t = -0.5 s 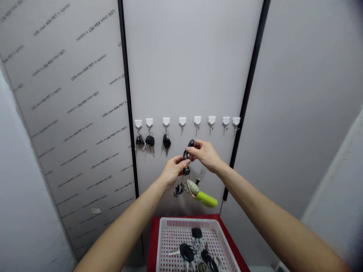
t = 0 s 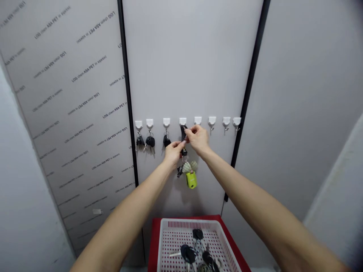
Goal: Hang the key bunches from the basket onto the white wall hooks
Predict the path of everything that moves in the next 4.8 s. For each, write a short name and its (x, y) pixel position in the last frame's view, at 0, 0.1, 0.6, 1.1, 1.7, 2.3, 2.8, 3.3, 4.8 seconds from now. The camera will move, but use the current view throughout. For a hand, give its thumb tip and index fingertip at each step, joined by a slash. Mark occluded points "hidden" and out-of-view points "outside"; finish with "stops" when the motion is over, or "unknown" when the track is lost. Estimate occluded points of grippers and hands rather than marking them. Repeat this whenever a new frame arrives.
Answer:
lanyard keychain with green charms: (188, 165) (192, 164) (188, 172) stops
black keys with silver clip: (188, 254) (188, 254) (188, 254) (191, 251) (196, 228) (200, 143) (197, 147) stops
small black-headed key bunch: (197, 234) (197, 234) (197, 234) (197, 234) (197, 234) (197, 234) (197, 234) (198, 233) (213, 133)
left hand: (187, 141)/(184, 145) (188, 140)/(185, 145) (182, 165)/(179, 156) (189, 260)/(191, 250) (199, 220)/(201, 221) (199, 132)/(203, 137) (201, 185)/(198, 175) (196, 248)/(198, 241) unknown
right hand: (187, 130)/(188, 133) (187, 129)/(188, 133) (187, 156)/(187, 154) (199, 253)/(193, 247) (199, 211)/(196, 207) (203, 126)/(200, 125) (208, 184)/(203, 182) (204, 233)/(201, 233) (219, 130)/(215, 128)

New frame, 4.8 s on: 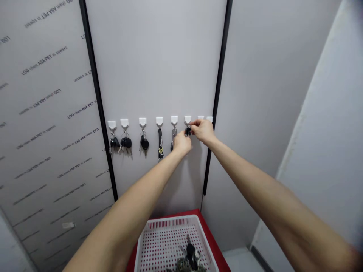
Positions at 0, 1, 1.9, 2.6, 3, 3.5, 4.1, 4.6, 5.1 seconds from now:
black keys on large ring: (191, 253) (188, 260) (200, 148) (200, 138) stops
bunch of brass and metal keys: (183, 266) (183, 266) (183, 266) (183, 266) (178, 265) (180, 259) (200, 182) (210, 141) (207, 145)
right hand: (192, 129)/(189, 127) (196, 256)/(192, 260) (205, 143)/(205, 141) (203, 161)/(200, 156) (185, 271)/(179, 262) (187, 252)/(183, 249) (205, 168)/(205, 171) (215, 127)/(215, 129) unknown

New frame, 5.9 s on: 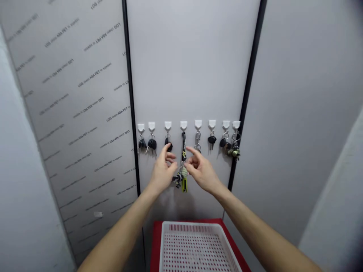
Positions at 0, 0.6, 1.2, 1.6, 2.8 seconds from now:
lanyard keychain with green charms: (183, 169) (185, 161) (208, 237) (205, 252) (205, 252)
black-headed key bunch: (142, 144) hidden hidden (141, 126) hidden
wide black-headed key bunch: (152, 144) (148, 141) (146, 140) (147, 119) hidden
left hand: (174, 161)/(168, 142) (150, 143)/(147, 138) (145, 143)/(143, 142) (146, 121)/(145, 123) unknown
right hand: (188, 163)/(188, 146) (186, 134)/(182, 139) (194, 215)/(195, 225) unknown

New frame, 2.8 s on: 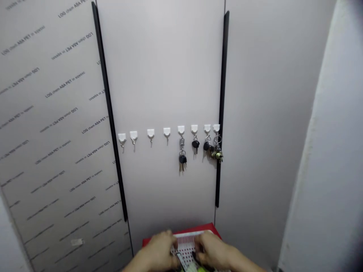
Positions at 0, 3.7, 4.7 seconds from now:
black keys on large ring: (208, 146) (206, 180) hidden
bunch of brass and metal keys: (217, 153) (223, 208) outside
right hand: (199, 246)/(197, 247) (208, 182)/(205, 182) (203, 252)/(210, 261)

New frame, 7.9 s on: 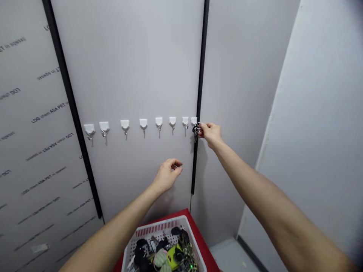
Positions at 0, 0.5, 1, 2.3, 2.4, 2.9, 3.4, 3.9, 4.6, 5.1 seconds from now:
lanyard keychain with green charms: (167, 258) (167, 258) (167, 258) (171, 204) (172, 204) (173, 205) (181, 213) (190, 157) (182, 166) (183, 167)
black keys on large ring: (196, 131) (195, 139) stops
left hand: (181, 169)/(183, 167) (163, 210)/(166, 207) (156, 247)/(160, 252) (165, 220)/(164, 207) (164, 222)/(159, 205) (156, 199)/(158, 199) (167, 165)/(168, 161) (165, 193)/(167, 190) (177, 164)/(179, 157) (162, 244)/(165, 240)
right hand: (201, 124)/(199, 127) (194, 152)/(194, 148) (168, 249)/(162, 251) (166, 208)/(164, 210) (167, 206)/(165, 204) (173, 205)/(173, 195) (181, 167)/(175, 171) (190, 128)/(189, 136) (183, 145)/(185, 148) (170, 245)/(164, 239)

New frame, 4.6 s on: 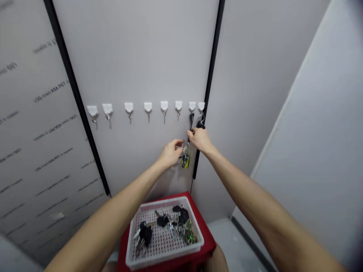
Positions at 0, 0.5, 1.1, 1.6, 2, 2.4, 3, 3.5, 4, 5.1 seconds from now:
black keys with silver clip: (163, 221) (167, 217) (159, 203) (160, 183) (176, 127) (178, 135) stops
bunch of brass and metal keys: (189, 234) (189, 234) (189, 234) (189, 234) (189, 234) (189, 234) (189, 234) (177, 229) (165, 211) (159, 155)
left hand: (181, 149)/(184, 143) (164, 218)/(166, 216) (158, 193)/(157, 198) (163, 173)/(163, 178) (178, 127)/(180, 125) (176, 134)/(177, 129) (169, 224)/(174, 214) (164, 210)/(164, 212) (161, 193)/(160, 194) (162, 150)/(164, 150)
right hand: (188, 131)/(190, 134) (171, 220)/(166, 215) (167, 216)/(162, 197) (170, 173)/(171, 175) (178, 114)/(181, 113) (181, 118)/(180, 115) (182, 214)/(178, 214) (178, 209)/(174, 210) (165, 206)/(163, 207) (166, 135)/(163, 135)

